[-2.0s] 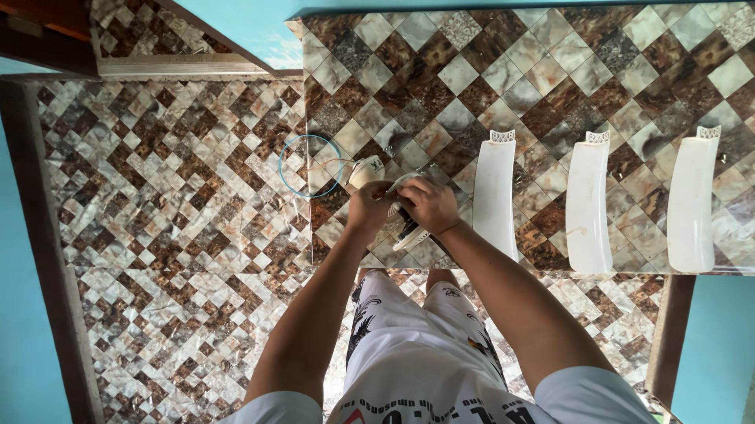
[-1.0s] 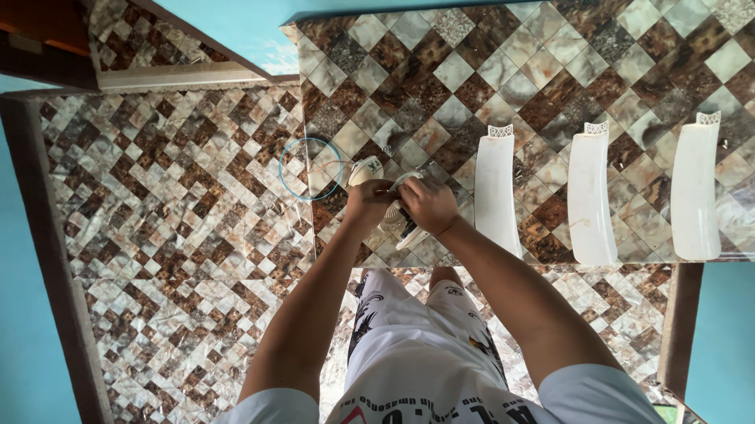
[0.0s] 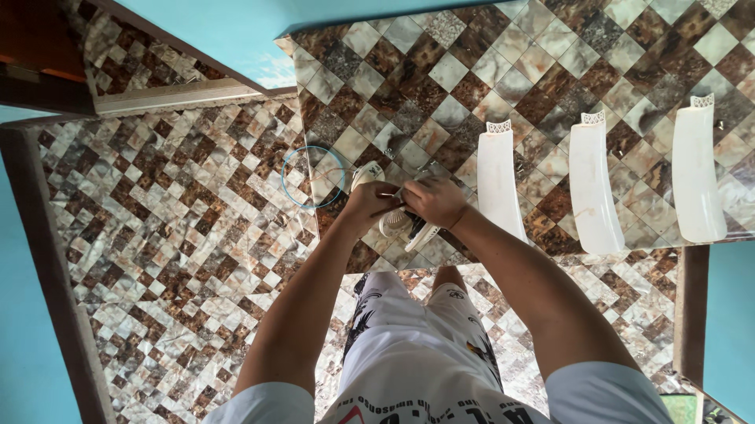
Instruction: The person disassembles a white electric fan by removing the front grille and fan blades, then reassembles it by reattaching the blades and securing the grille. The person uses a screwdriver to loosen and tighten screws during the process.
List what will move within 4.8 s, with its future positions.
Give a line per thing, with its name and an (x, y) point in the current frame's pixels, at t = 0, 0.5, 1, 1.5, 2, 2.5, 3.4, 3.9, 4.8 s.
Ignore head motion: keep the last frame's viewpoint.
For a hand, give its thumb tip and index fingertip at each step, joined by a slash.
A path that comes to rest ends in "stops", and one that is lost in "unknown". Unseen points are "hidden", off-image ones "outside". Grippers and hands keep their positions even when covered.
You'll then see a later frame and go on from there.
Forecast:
white fan motor assembly with round hub: (399, 206) (401, 199) (399, 197) (406, 186) (409, 191) (406, 205) (401, 208) (404, 205) (407, 204)
orange and black screwdriver: hidden (449, 173) (454, 176) (457, 207) stops
left hand: (398, 199)/(399, 191) (396, 199)/(390, 186) (390, 201)/(385, 188) (392, 201)/(387, 190) (395, 211)/(395, 202) (391, 214)/(391, 204) (386, 230)/(390, 230) (379, 231)/(383, 224) (389, 212)/(388, 206)
right hand: (406, 203)/(407, 195) (445, 171)/(449, 166) (454, 176)/(457, 163) (398, 194)/(394, 200) (398, 198)/(400, 208) (405, 208)/(415, 210) (398, 241)/(400, 230) (393, 229)/(390, 226) (395, 214)/(389, 214)

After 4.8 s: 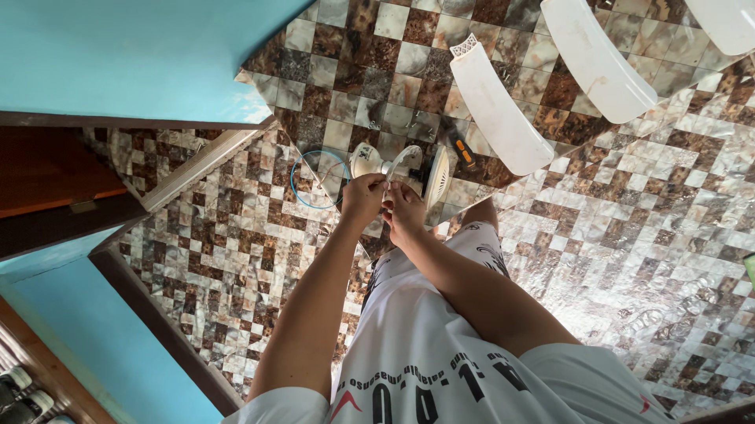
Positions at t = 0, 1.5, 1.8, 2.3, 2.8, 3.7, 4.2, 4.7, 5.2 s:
white fan motor assembly with round hub: (401, 168) (399, 169) (397, 167) (394, 166) (382, 175) (383, 175) (399, 168) (395, 169) (389, 169)
left hand: (385, 184)/(384, 179) (381, 185)/(381, 177) (379, 185)/(378, 179) (384, 183)/(380, 182) (375, 204)/(369, 193) (380, 203)/(363, 174) (380, 174)/(377, 166) (376, 186)/(379, 152) (381, 172)/(380, 162)
right hand: (394, 183)/(390, 185) (388, 184)/(387, 185) (388, 190)/(386, 183) (401, 185)/(399, 175) (378, 127)/(380, 122) (413, 122)/(415, 115) (442, 158)/(442, 154) (433, 152)/(435, 147) (403, 151)/(404, 148)

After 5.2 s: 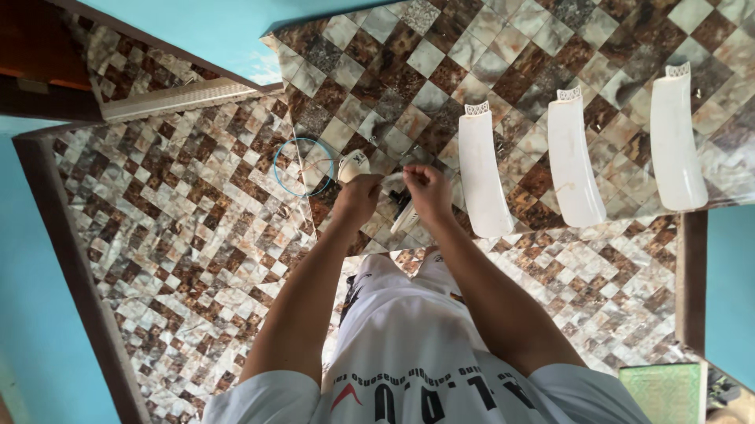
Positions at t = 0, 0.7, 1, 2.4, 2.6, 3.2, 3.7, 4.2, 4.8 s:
left hand: (378, 186)/(379, 177) (376, 195)/(376, 187) (377, 198)/(378, 189) (381, 197)/(382, 184) (381, 197)/(383, 185) (382, 197)/(382, 184) (379, 199)/(381, 186) (373, 201)/(379, 186) (380, 203)/(378, 189)
right hand: (405, 175)/(406, 172) (382, 189)/(378, 187) (383, 191)/(379, 190) (388, 191)/(388, 189) (390, 189)/(385, 189) (391, 191)/(388, 191) (389, 192)/(387, 189) (385, 192)/(384, 194) (386, 210)/(388, 199)

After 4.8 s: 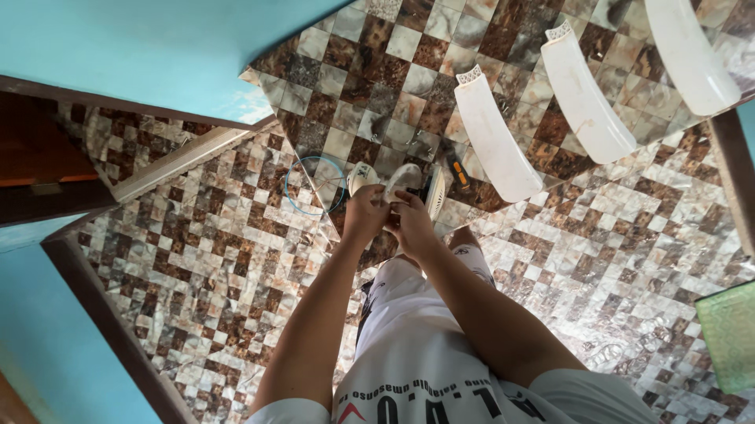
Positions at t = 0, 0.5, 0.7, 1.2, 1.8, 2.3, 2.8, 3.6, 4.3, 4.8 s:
white fan motor assembly with round hub: (400, 184) (392, 186) (385, 187) (384, 201) (399, 195) (413, 182) stops
left hand: (387, 200)/(382, 187) (383, 202)/(376, 201) (378, 214)/(372, 212) (385, 238)/(376, 233) (397, 227)/(383, 207) (406, 205)/(394, 193) (394, 202)/(393, 198) stops
right hand: (396, 206)/(395, 194) (412, 156)/(412, 150) (390, 139)/(389, 134) (362, 146)/(363, 144) (429, 173)/(429, 168) (422, 209)/(420, 207) (404, 206)/(400, 203) (403, 201)/(398, 196) (402, 202)/(401, 200) (403, 203)/(405, 201)

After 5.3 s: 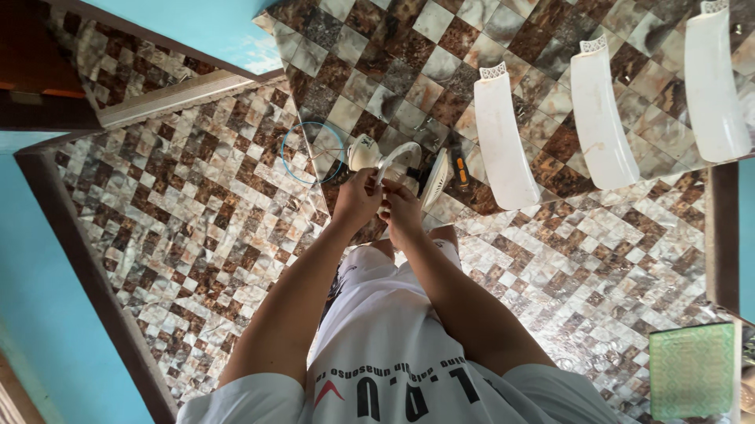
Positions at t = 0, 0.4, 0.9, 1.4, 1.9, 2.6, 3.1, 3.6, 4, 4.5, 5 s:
white fan motor assembly with round hub: (396, 165) (393, 163) (388, 172) (382, 171) (399, 169) (414, 170) (411, 170) (405, 174) stops
left hand: (380, 186)/(375, 171) (378, 195)/(370, 172) (381, 207)/(367, 184) (378, 203)/(367, 177) (387, 190)/(385, 170) (395, 181)/(397, 162) (396, 178)/(394, 155) (391, 190)/(389, 167) stops
right hand: (387, 193)/(382, 183) (399, 191)/(396, 182) (389, 115)/(388, 109) (382, 111)/(382, 114) (431, 156)/(429, 152) (399, 203)/(398, 200) (403, 196)/(402, 193) (396, 178)/(396, 173) stops

